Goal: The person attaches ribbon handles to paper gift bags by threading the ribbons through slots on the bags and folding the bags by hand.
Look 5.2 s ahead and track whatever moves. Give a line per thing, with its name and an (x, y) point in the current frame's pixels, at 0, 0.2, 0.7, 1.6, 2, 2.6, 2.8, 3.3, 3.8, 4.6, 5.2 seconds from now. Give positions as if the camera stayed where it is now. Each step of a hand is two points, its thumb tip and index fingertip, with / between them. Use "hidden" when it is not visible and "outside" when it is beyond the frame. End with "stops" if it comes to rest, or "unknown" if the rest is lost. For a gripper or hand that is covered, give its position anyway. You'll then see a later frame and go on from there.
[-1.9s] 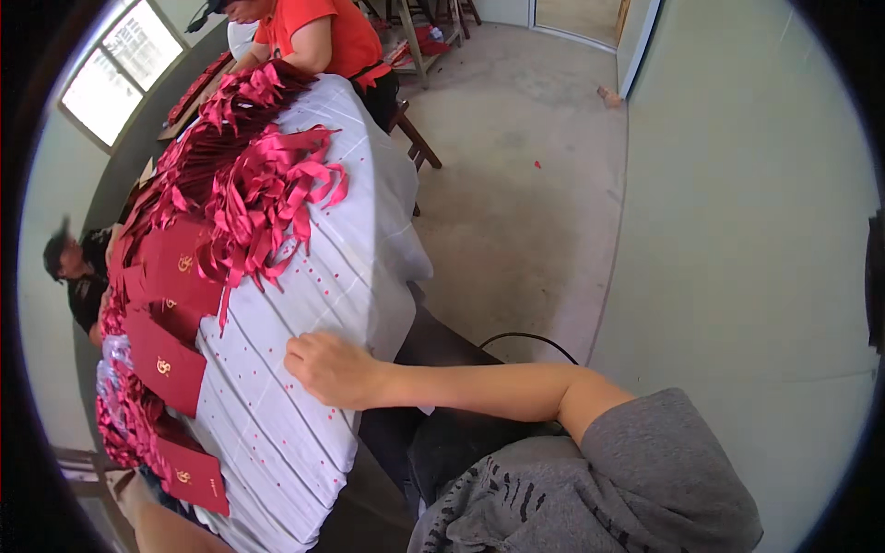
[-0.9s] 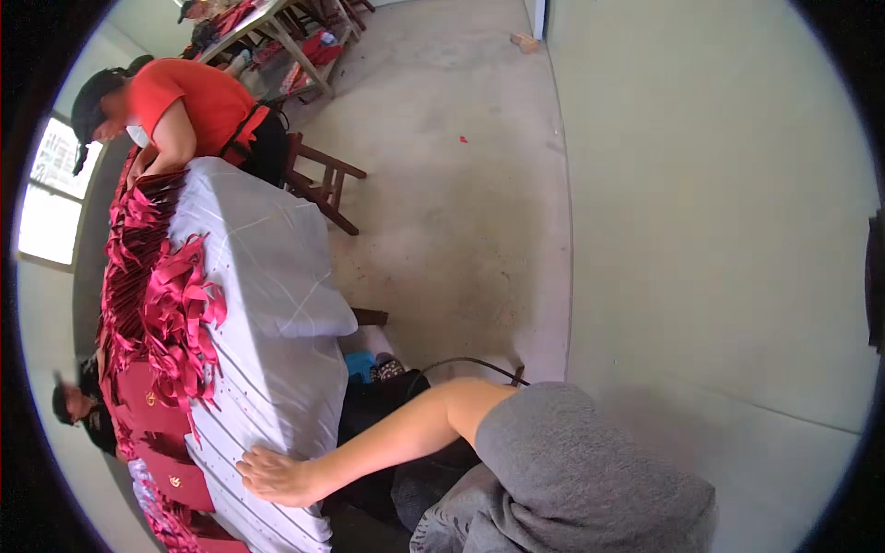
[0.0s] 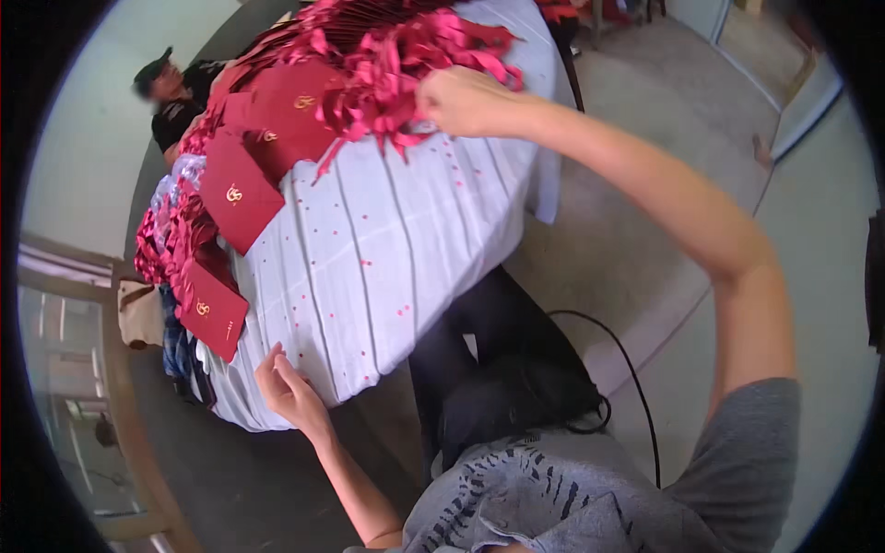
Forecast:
red paper gift bag: (268, 138) (268, 138) (268, 138) (246, 114) (242, 138) (223, 251) (229, 258) (264, 279) (269, 275) (292, 245) (290, 249)
pink satin ribbon: hidden (381, 115) (355, 201) (381, 218) (387, 218) (373, 219) (346, 215) (276, 246) (282, 248) (309, 227) (308, 230)
left hand: (275, 359)/(276, 348) (290, 363)/(291, 353) (283, 309)/(278, 293) (286, 128)/(272, 112) (239, 163)/(224, 163) (226, 271)/(221, 267) (223, 268)/(216, 259) (253, 285)/(241, 273) (251, 289)/(242, 280) (260, 248)/(270, 238) (261, 254)/(271, 244)
right hand: (423, 122)/(417, 120) (391, 116)/(382, 108) (376, 196)/(375, 187) (400, 264)/(397, 257) (404, 260)/(403, 252) (371, 281)/(372, 269) (355, 253)/(356, 252) (282, 258)/(260, 236) (282, 258)/(267, 238) (287, 237)/(295, 230) (291, 241)/(302, 239)

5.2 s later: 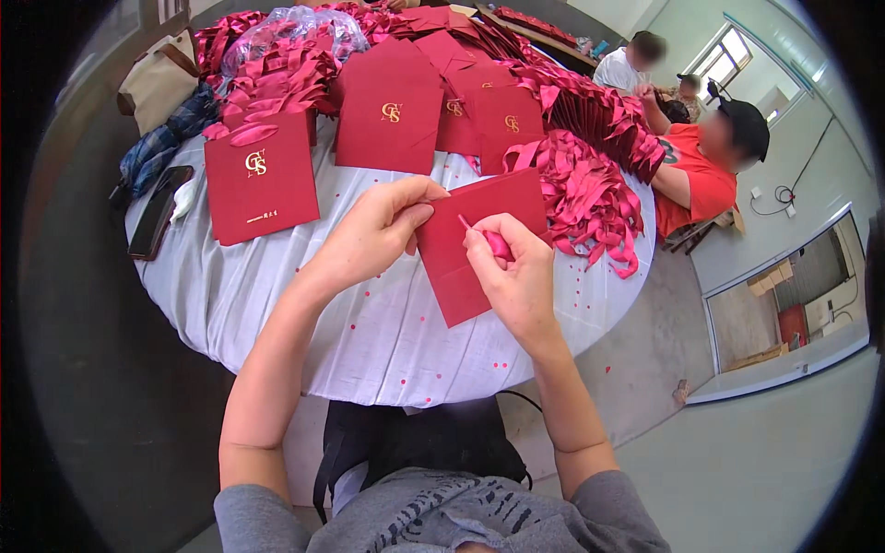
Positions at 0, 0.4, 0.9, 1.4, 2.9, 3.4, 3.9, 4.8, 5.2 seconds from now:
red paper gift bag: (477, 245) (483, 240) (493, 230) (501, 230) (456, 244) (455, 251) (459, 249) (477, 244) (478, 243)
pink satin ribbon: (495, 245) (492, 252) (494, 259) (491, 267) (486, 314) (473, 304) (469, 307) (439, 208) (437, 229)
left hand: (430, 210)/(444, 212) (445, 231)/(448, 214) (447, 235)/(451, 213) (449, 241)/(457, 221) (438, 243)/(455, 221) (436, 241)/(439, 219) (440, 249)/(447, 228) (443, 254)/(441, 235) (442, 245)/(453, 229)
right hand: (469, 234)/(474, 240) (466, 240)/(473, 247) (469, 248)/(476, 251) (471, 250)/(477, 253) (463, 245)/(483, 223) (462, 229)/(462, 223) (455, 222)/(459, 220) (413, 90)/(407, 103) (408, 78)/(403, 92)

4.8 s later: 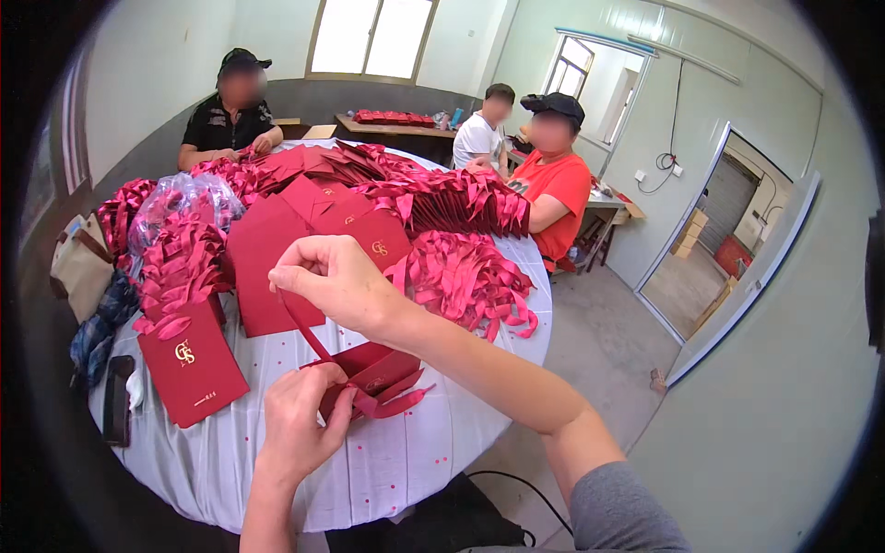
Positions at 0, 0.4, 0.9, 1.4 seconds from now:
red paper gift bag: (371, 377) (371, 377) (347, 354) (362, 368)
pink satin ribbon: (329, 362) (335, 377) (332, 371) (343, 387)
left hand: (349, 394)/(339, 381) (345, 388)/(346, 374) (319, 364)/(318, 352) (321, 373)/(321, 361)
right hand: (275, 276)/(276, 285) (269, 265)/(271, 275) (343, 388)/(353, 377) (437, 431)/(430, 422)

